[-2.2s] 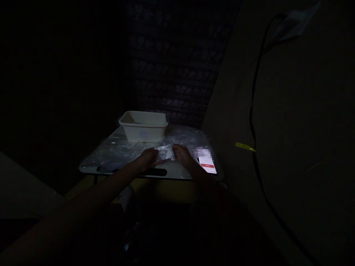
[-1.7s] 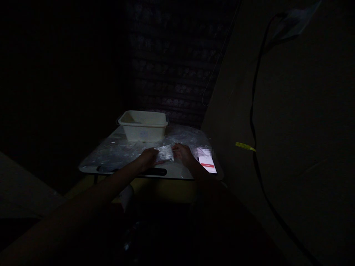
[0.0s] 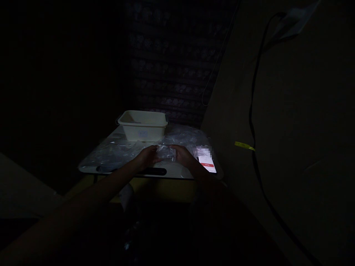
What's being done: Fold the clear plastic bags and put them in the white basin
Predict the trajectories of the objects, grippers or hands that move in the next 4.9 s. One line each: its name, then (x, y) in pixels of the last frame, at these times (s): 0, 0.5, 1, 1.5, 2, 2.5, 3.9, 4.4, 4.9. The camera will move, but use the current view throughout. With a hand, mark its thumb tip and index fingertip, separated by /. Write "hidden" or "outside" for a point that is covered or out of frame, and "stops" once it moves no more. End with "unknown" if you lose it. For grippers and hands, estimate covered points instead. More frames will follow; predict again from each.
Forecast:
clear plastic bag: (166, 153) (166, 154) (164, 154) (164, 152) (164, 153) (164, 156) (165, 166) stops
left hand: (158, 148)/(162, 148) (161, 149)/(162, 149) (161, 149)/(161, 148) (160, 149)/(159, 147) (160, 150)/(156, 148) (159, 152)/(158, 155) (168, 180)/(166, 160) stops

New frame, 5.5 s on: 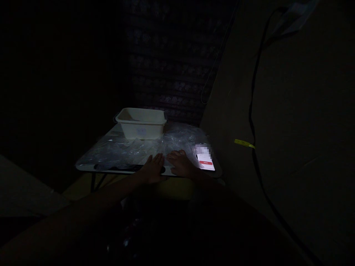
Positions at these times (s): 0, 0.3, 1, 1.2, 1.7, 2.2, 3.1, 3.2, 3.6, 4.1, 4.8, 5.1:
clear plastic bag: (165, 162) (164, 161) (166, 153) (166, 152) (168, 148) (166, 142) (127, 133) (127, 133) (130, 131) (132, 125) hidden hidden
left hand: (168, 179)/(165, 158) (167, 178)/(164, 158) (160, 151)/(159, 152) (161, 150)/(157, 153) (138, 128)/(137, 118) (131, 135)/(137, 130) (130, 147)/(136, 144) (131, 147)/(136, 144) (131, 145)/(136, 141) (133, 136)/(137, 128) (143, 133)/(139, 121) (153, 144)/(155, 144)
right hand: (172, 169)/(165, 160) (171, 165)/(165, 161) (171, 152)/(170, 154) (172, 151)/(171, 148) (175, 151)/(174, 152) (174, 142)/(173, 143) (133, 129)/(133, 129) (133, 130)/(132, 129) (138, 128)/(138, 123) (159, 121)/(154, 119) (179, 147)/(175, 146) (174, 150)/(174, 152)

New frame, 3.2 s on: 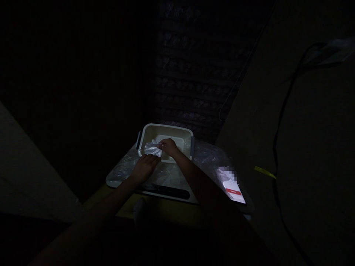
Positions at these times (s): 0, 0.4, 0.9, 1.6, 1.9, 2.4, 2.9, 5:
clear plastic bag: (153, 150) (156, 148) (158, 142) hidden hidden hidden hidden hidden
left hand: (156, 165)/(161, 161) (156, 163)/(161, 159) (158, 153)/(162, 146) (168, 151)/(165, 138) (176, 163)/(177, 162) (177, 166)/(178, 166) (184, 169)/(188, 162) (183, 162)/(178, 161)
right hand: (158, 147)/(157, 146) (162, 145)/(162, 140) (186, 141)/(180, 138) (202, 169)/(198, 167) (197, 172)/(196, 174) (192, 173)/(192, 175) (196, 166)/(193, 167) (207, 158)/(207, 161)

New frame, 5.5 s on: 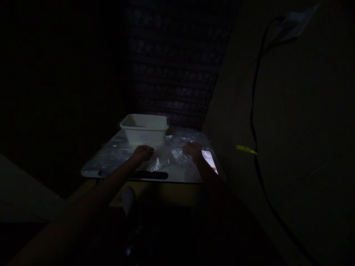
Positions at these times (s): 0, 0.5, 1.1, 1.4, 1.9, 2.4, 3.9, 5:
clear plastic bag: (169, 156) (167, 158) (175, 166) (174, 167) (169, 168) (168, 168) (168, 171) (170, 166)
left hand: (156, 150)/(153, 151) (155, 156)/(153, 159) (168, 154)/(168, 149) (167, 155)/(168, 148) (164, 150)/(168, 146) (157, 151)/(158, 145) (163, 170)/(164, 163) (167, 176)/(163, 164)
right hand: (186, 142)/(187, 144) (181, 148)/(178, 141) (180, 146)/(178, 135) (179, 149)/(178, 140) (177, 154)/(172, 146) (181, 151)/(177, 145) (177, 161)/(177, 161) (179, 158)/(180, 159)

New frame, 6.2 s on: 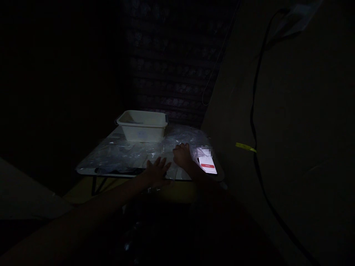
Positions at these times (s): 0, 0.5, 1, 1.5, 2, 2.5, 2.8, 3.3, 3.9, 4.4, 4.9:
clear plastic bag: (169, 162) (169, 161) (169, 162) (170, 162) (170, 161) (170, 162) (169, 162) (168, 162) (166, 162) (162, 164) (161, 165)
left hand: (172, 182)/(171, 164) (173, 177)/(171, 164) (172, 170)/(170, 160) (175, 179)/(170, 160) (175, 184)/(170, 161) (174, 184)/(170, 160) (174, 172)/(169, 160) (174, 174)/(168, 159) (171, 180)/(168, 161) (160, 168)/(156, 157) (167, 169)/(167, 160)
right hand: (175, 156)/(175, 155) (178, 143)/(179, 142) (180, 150)/(180, 148) (182, 155)/(181, 150) (185, 155)/(183, 149) (183, 158)/(180, 148) (180, 158)/(179, 147) (180, 163)/(176, 149) (176, 159)/(174, 147) (174, 159)/(169, 151) (175, 162)/(168, 158)

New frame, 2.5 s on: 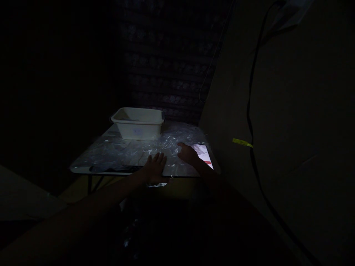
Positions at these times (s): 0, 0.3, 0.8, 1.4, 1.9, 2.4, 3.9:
clear plastic bag: (166, 159) (166, 159) (165, 159) (162, 160) (158, 161) (158, 162) (152, 161)
left hand: (171, 180)/(166, 157) (170, 169)/(166, 157) (171, 171)/(165, 156) (168, 176)/(165, 158) (157, 165)/(153, 155) (164, 166)/(164, 157) (138, 147)/(139, 155)
right hand: (179, 155)/(177, 145) (177, 155)/(176, 144) (176, 159)/(172, 147) (173, 156)/(171, 145) (171, 156)/(166, 148) (172, 159)/(165, 155) (168, 163)/(164, 163)

